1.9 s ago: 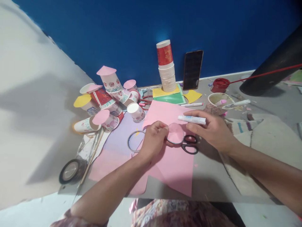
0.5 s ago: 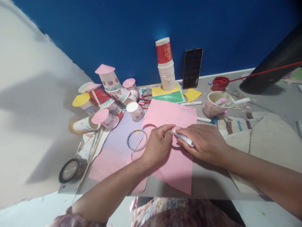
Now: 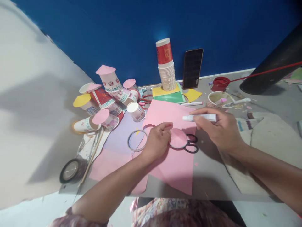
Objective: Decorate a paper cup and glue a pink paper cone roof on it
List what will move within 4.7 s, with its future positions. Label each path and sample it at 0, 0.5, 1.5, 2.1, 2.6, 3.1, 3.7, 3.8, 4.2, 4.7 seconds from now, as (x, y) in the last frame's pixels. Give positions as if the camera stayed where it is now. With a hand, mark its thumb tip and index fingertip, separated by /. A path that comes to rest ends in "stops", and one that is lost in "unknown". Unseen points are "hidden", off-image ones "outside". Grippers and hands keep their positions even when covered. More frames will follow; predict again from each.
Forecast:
white glue pen: (200, 118) (197, 120) (195, 118) (198, 114) (199, 111) (202, 110) (207, 117) (208, 119) (209, 112) (209, 114)
pink paper cone roof: (177, 138) (171, 133) (193, 141) stops
decorated white paper cup: (136, 112) (136, 112) (132, 107) (177, 120) (179, 117) (174, 115) (172, 122) (173, 124) (173, 126) (169, 122)
left hand: (170, 134)/(173, 125) (169, 125)/(170, 123) (135, 108)/(128, 102) (182, 127)/(175, 108) (168, 115)/(175, 119) (163, 112)/(164, 113) (166, 114)/(164, 124) (169, 115)/(168, 124) (162, 110)/(165, 117) (157, 111)/(164, 107)
right hand: (192, 117)/(189, 118) (193, 110)/(192, 121) (196, 107)/(186, 119) (191, 115)/(185, 110) (192, 112)/(187, 108) (194, 109)/(189, 108) (198, 119)/(196, 117) (198, 120)/(196, 118) (202, 112)/(201, 112) (201, 115)/(200, 113)

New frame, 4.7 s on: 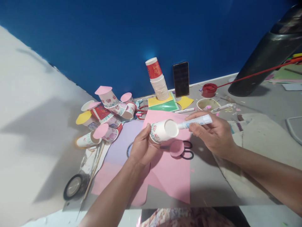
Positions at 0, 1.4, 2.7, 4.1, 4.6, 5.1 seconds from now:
white glue pen: (195, 122) (194, 134) (197, 129) (196, 122) (197, 130) (194, 127)
decorated white paper cup: (164, 131) (166, 134) (165, 134) (169, 135) (168, 138) (166, 131)
left hand: (151, 122)/(157, 117) (156, 122)/(168, 127) (144, 120)/(163, 119) (149, 118)/(170, 126) (154, 125)/(169, 132) (148, 120)/(166, 123)
right hand: (188, 124)/(187, 122) (186, 135)/(183, 134) (188, 131)/(185, 130) (189, 125)/(187, 124) (189, 131)/(187, 134) (187, 130)/(186, 130)

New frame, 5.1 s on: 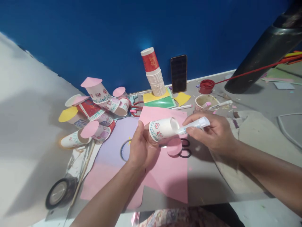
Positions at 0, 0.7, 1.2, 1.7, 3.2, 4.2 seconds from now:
white glue pen: (194, 125) (178, 126) (175, 138) hidden hidden hidden
pink paper cone roof: (174, 146) (174, 146) (174, 150) (176, 130) (177, 131) (171, 133)
decorated white paper cup: (164, 129) (149, 121) (149, 122) (160, 132) (167, 138) (169, 145)
left hand: (144, 117)/(164, 121) (127, 114)/(140, 110) (126, 113)/(139, 111) (145, 118)/(160, 116) (154, 124)/(172, 122) (152, 123)/(168, 119)
right hand: (187, 128)/(186, 129) (179, 131)/(174, 125) (186, 148)/(180, 148) (186, 128)/(186, 129) (178, 140)/(168, 120) (170, 156)/(165, 125)

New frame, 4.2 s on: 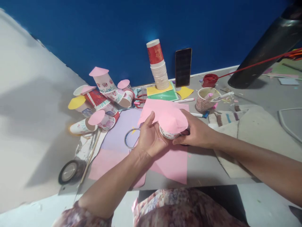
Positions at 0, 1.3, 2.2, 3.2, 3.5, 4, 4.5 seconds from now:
pink paper cone roof: (173, 121) (155, 115) (152, 125) (160, 109) stops
decorated white paper cup: (170, 132) (172, 117) (168, 125) (174, 112) (174, 113) stops
left hand: (154, 113)/(171, 109) (131, 100)/(147, 100) (153, 107)/(166, 110) (166, 113)/(165, 104) (163, 111)/(165, 106) (165, 114)/(164, 105) (166, 114)/(163, 105)
right hand: (171, 142)/(167, 114) (182, 116)/(182, 123) (174, 126)/(181, 134) (178, 120)/(187, 129) (176, 123)/(185, 130) (176, 124)/(183, 131) (175, 124)/(182, 131)

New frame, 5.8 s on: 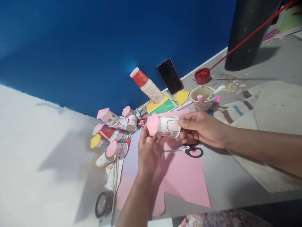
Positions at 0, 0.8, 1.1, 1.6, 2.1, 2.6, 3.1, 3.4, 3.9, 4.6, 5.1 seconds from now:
pink paper cone roof: (152, 124) (161, 130) (170, 134) (176, 138) (175, 138) (176, 141) (176, 138) (170, 135) (164, 133) (158, 133) (159, 137)
decorated white paper cup: (168, 126) (163, 141) (165, 142) (171, 144) (171, 145) (171, 146) (170, 145) (170, 146) (168, 145) (172, 135) (173, 137)
left hand: (151, 134)/(152, 122) (168, 140)/(157, 127) (174, 142)/(164, 127) (178, 146)/(172, 130) (179, 146)/(173, 132) (185, 149)/(172, 132) (182, 147)/(174, 135) (180, 146)/(171, 131) (179, 144)/(168, 130) (174, 142)/(161, 129) (167, 148)/(148, 127)
right hand: (174, 124)/(180, 130) (174, 127)/(173, 125) (172, 143)/(166, 125) (174, 140)/(168, 133) (174, 144)/(167, 137) (175, 154)/(173, 144) (177, 161)/(173, 152) (176, 144)/(169, 125) (176, 145)/(167, 125) (172, 124)/(179, 136) (173, 126)/(183, 136)

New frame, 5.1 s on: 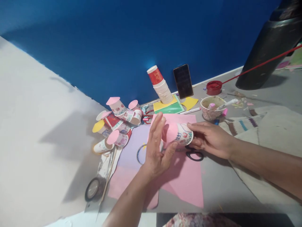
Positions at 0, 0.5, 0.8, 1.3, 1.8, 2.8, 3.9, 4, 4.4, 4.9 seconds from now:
pink paper cone roof: (170, 132) (171, 132) (171, 132) (171, 131) (171, 131) (169, 130) (61, 116) (71, 112) (76, 114) (74, 144)
decorated white paper cup: (183, 135) (183, 135) (183, 136) (183, 135) (183, 135) (183, 136) (76, 121) (82, 117) (87, 120) (86, 149)
left hand: (176, 144)/(166, 120) (174, 142)/(173, 123) (174, 142)/(174, 123) (174, 141)/(173, 123) (173, 141)/(172, 123) (184, 144)/(172, 123) (78, 121)/(73, 121) (85, 116)/(80, 117) (90, 118)/(86, 118) (88, 146)/(83, 145)
right hand: (184, 125)/(191, 136) (185, 124)/(189, 135) (186, 124)/(189, 135) (185, 124)/(188, 135) (185, 124)/(188, 134) (185, 124)/(188, 135) (182, 135)/(185, 150) unknown

